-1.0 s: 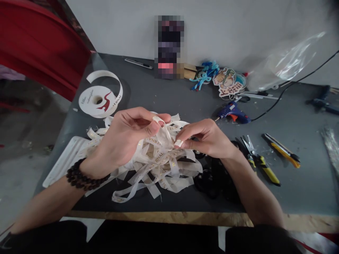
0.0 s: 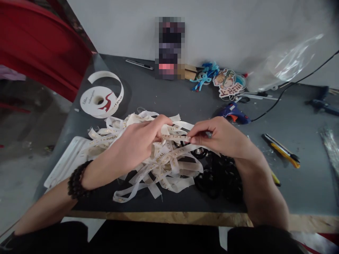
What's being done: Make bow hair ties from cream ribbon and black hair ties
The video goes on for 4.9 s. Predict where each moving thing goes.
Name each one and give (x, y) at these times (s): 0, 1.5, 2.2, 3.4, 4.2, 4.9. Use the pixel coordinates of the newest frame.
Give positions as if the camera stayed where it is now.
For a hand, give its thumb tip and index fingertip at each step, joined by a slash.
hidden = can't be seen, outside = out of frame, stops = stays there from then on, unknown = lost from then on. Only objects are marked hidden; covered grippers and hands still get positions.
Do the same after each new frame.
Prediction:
cream ribbon strip with gold lettering: (172, 136) (176, 136) (172, 134) (176, 135) (182, 141) (173, 136)
left hand: (150, 138)/(170, 127) (175, 149)/(170, 149) (146, 131)/(167, 134) (154, 132)/(172, 134) (177, 148)/(183, 142) (175, 138)/(174, 138)
right hand: (187, 139)/(185, 140) (181, 126)/(181, 126) (182, 142)/(181, 143) (185, 139)/(183, 140) (191, 133)/(195, 131) (178, 135)/(184, 134)

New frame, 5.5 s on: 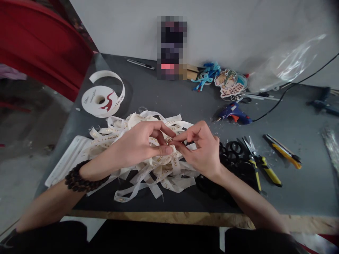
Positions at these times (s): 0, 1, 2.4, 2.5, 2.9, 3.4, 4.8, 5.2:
cream ribbon strip with gold lettering: (171, 141) (170, 132) (175, 132) (177, 134) (175, 131) (172, 137) (171, 142) (174, 138)
left hand: (175, 150)/(174, 137) (175, 144)/(163, 144) (171, 138)/(169, 147) (172, 140)/(169, 149) (164, 136)/(167, 141) (178, 147)/(167, 145) (175, 137)/(164, 140) (173, 132)/(166, 137)
right hand: (171, 143)/(190, 139) (173, 139)/(178, 140) (172, 132)/(176, 134) (171, 134)/(175, 134) (176, 131)/(177, 122) (176, 131)/(172, 126) (182, 137)/(172, 143) (187, 130)/(179, 137)

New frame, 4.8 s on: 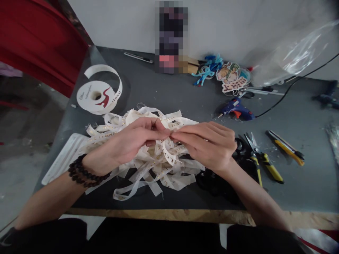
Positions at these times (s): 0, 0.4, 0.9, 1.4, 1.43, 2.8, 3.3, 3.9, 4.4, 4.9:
cream ribbon strip with gold lettering: (169, 140) (173, 135) (173, 124) (170, 125) (169, 126) (181, 134) (181, 133) (181, 140) (176, 134) (180, 138)
left hand: (174, 134)/(162, 138) (173, 129)/(165, 134) (169, 120)/(161, 126) (181, 139)/(174, 108) (181, 140)/(174, 107) (175, 140)/(184, 142) (180, 140)/(174, 146) (180, 143)/(177, 148) (185, 141)/(177, 130) (182, 144)/(180, 141)
right hand: (181, 134)/(171, 141) (187, 127)/(179, 134) (185, 121)/(185, 125) (180, 125)/(179, 134) (178, 126)/(178, 134) (182, 121)/(185, 132) (190, 117)/(187, 128) (190, 118)/(186, 129) (184, 127)/(184, 134) (186, 126)/(188, 133)

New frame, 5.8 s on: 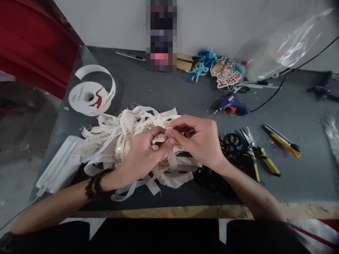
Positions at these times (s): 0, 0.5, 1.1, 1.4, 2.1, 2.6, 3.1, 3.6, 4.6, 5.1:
cream ribbon strip with gold lettering: (166, 137) (166, 137) (164, 131) (161, 131) (163, 131) (165, 136) (163, 134) (167, 134) (168, 131) (168, 136)
left hand: (178, 140)/(173, 139) (177, 138)/(171, 146) (172, 132)/(167, 143) (169, 131)/(164, 134) (173, 135)/(170, 135) (176, 141)/(173, 145) (172, 135)/(166, 138) (178, 141)/(172, 136) (175, 137)/(174, 128) (171, 131)/(172, 138)
right hand: (166, 130)/(168, 132) (170, 123)/(174, 131) (171, 120)/(170, 122) (167, 130)/(167, 132) (183, 128)/(174, 134) (164, 129)/(174, 136) (169, 122)/(169, 122) (171, 131)/(173, 125) (168, 130)/(172, 123) (166, 137)/(171, 129)

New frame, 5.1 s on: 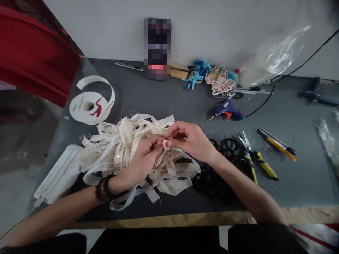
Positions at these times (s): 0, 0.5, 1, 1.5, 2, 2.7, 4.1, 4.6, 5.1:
cream ribbon strip with gold lettering: (166, 144) (165, 142) (166, 144) (166, 147) (169, 148) (167, 141) (166, 139) (165, 142) (165, 135)
left hand: (168, 139)/(170, 145) (166, 138)/(164, 145) (168, 141)/(167, 149) (164, 137)/(163, 150) (169, 142)/(165, 151) (166, 140)/(165, 135) (162, 137)/(163, 139) (165, 137)/(162, 138) (169, 143)/(163, 135)
right hand: (164, 145)/(168, 137) (164, 143)/(167, 143) (164, 147)/(170, 146) (161, 148)/(170, 149) (165, 151)/(173, 150) (165, 145)/(169, 147) (166, 138)/(171, 143) (168, 134)/(167, 145) (167, 138)/(168, 140)

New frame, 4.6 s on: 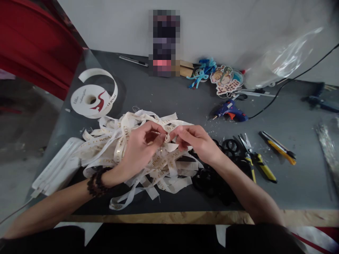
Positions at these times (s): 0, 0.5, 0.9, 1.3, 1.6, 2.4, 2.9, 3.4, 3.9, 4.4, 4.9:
cream ribbon strip with gold lettering: (168, 140) (168, 133) stops
left hand: (169, 135)/(165, 135) (172, 141)/(166, 132) (169, 141)/(163, 128) (168, 140)/(162, 130) (167, 139)/(164, 135) (167, 138)/(164, 133) (171, 137)/(167, 134) (163, 131)/(164, 140) (172, 137)/(165, 137) (169, 133)/(169, 135) (164, 133)/(166, 138)
right hand: (172, 131)/(170, 142) (171, 135)/(171, 137) (167, 140)/(171, 137) (169, 135)/(170, 135) (169, 135)/(170, 137) (169, 133)/(168, 134) (170, 133)/(169, 135) (168, 138)/(168, 137) stops

